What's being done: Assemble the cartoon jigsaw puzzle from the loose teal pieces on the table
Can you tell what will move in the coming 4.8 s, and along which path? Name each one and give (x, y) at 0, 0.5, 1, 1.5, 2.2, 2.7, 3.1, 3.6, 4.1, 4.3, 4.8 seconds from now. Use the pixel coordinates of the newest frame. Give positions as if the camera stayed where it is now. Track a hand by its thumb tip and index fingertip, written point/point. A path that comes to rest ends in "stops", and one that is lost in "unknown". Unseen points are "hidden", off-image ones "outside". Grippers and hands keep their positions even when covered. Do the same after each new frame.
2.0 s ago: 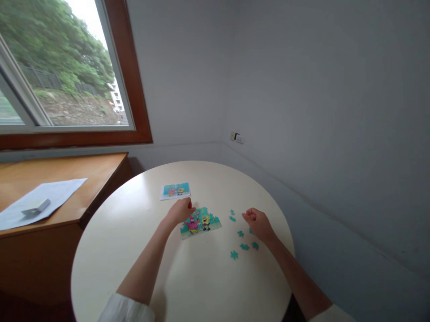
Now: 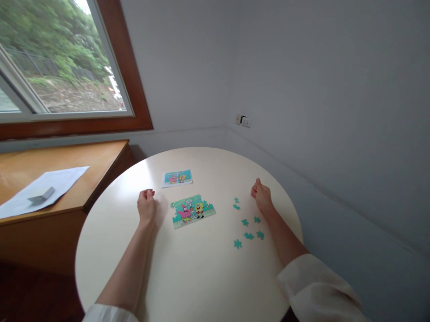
right hand: (259, 178)/(258, 191) (250, 181)/(253, 185) (251, 187)/(255, 190) (248, 186)/(253, 189) (244, 185)/(250, 188) (243, 185)/(253, 192) (243, 185)/(253, 193) (245, 182)/(251, 188) (251, 182)/(252, 185) stops

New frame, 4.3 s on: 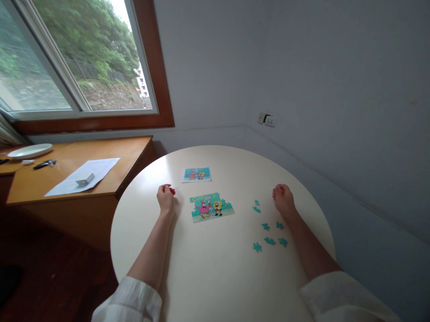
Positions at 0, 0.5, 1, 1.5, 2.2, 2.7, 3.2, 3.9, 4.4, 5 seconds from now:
right hand: (274, 184)/(275, 188) (270, 184)/(275, 188) (271, 186)/(274, 188) (272, 186)/(275, 188) (273, 186)/(274, 191) (266, 192)/(269, 194) (268, 189)/(267, 191) (273, 185)/(272, 192) (270, 187)/(272, 191) (267, 188)/(271, 189)

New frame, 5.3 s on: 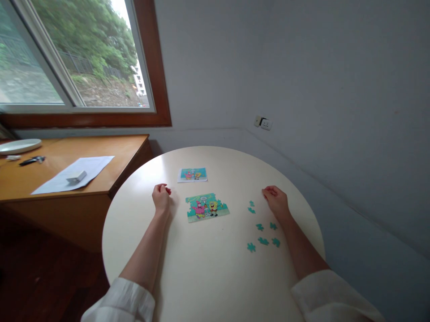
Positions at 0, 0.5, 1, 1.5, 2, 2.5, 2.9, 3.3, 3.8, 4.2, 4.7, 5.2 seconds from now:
right hand: (262, 190)/(265, 191) (262, 194)/(267, 197) (259, 192)/(265, 195) (264, 193)/(266, 193) (265, 194)/(268, 195) (269, 193)/(269, 196) (268, 193)/(269, 194) (268, 192)/(268, 195) (261, 188)/(264, 191) (262, 188)/(266, 192) (257, 189)/(267, 196) (261, 187)/(271, 199)

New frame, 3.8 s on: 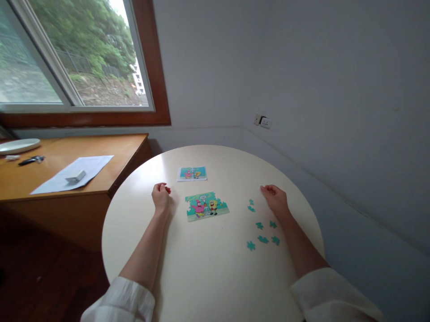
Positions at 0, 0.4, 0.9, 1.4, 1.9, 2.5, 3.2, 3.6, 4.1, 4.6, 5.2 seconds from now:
bunch of loose teal puzzle pieces: (261, 227) (261, 227) (261, 227) (261, 227) (261, 227) (261, 227) (261, 227) (261, 227) (261, 227) (260, 229) (251, 212)
right hand: (260, 187)/(264, 190) (262, 187)/(266, 191) (257, 188)/(266, 195) (261, 185)/(270, 198) (266, 183)/(267, 200) (262, 185)/(264, 189) (265, 184)/(266, 192) (262, 186)/(268, 194) (263, 202)/(270, 208) (249, 243)/(255, 214) (236, 201)/(245, 189)

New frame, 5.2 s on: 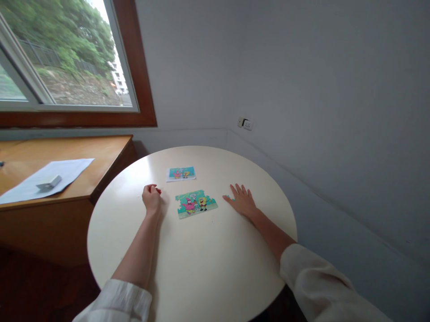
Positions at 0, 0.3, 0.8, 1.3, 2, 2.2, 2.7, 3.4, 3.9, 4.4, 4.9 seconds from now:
bunch of loose teal puzzle pieces: (238, 207) (235, 201) (229, 191) (231, 189) (234, 186) stops
teal puzzle piece: hidden hidden hidden (225, 189) (224, 189) (224, 186) (225, 185) (224, 185) (221, 186) (215, 192) (212, 197)
left hand: (154, 188)/(156, 186) (154, 188)/(157, 187) (155, 188)/(157, 186) (156, 188)/(159, 187) (158, 188)/(162, 188) (158, 187)/(162, 187) (162, 186)/(166, 187) (172, 187)/(173, 188) (188, 194)/(189, 189) (195, 213)/(197, 199) (197, 217)/(200, 201)
right hand: (224, 197)/(231, 186) (222, 189)/(229, 181) (230, 183)/(227, 181) (225, 189)/(225, 189) (225, 188)/(224, 189) (226, 186)/(223, 186) (226, 186)/(223, 184) (226, 186)/(222, 183) (224, 187)/(220, 184) (217, 192)/(214, 190) (214, 195)/(211, 195)

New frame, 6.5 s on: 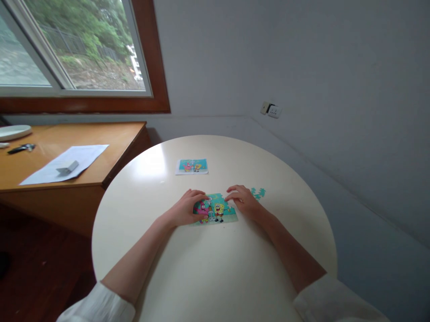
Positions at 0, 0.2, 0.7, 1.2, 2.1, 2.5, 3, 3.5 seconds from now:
left hand: (206, 218)/(211, 200) (206, 217)/(211, 200) (207, 214)/(211, 200) (201, 195)/(204, 190) (183, 180)/(185, 183) stops

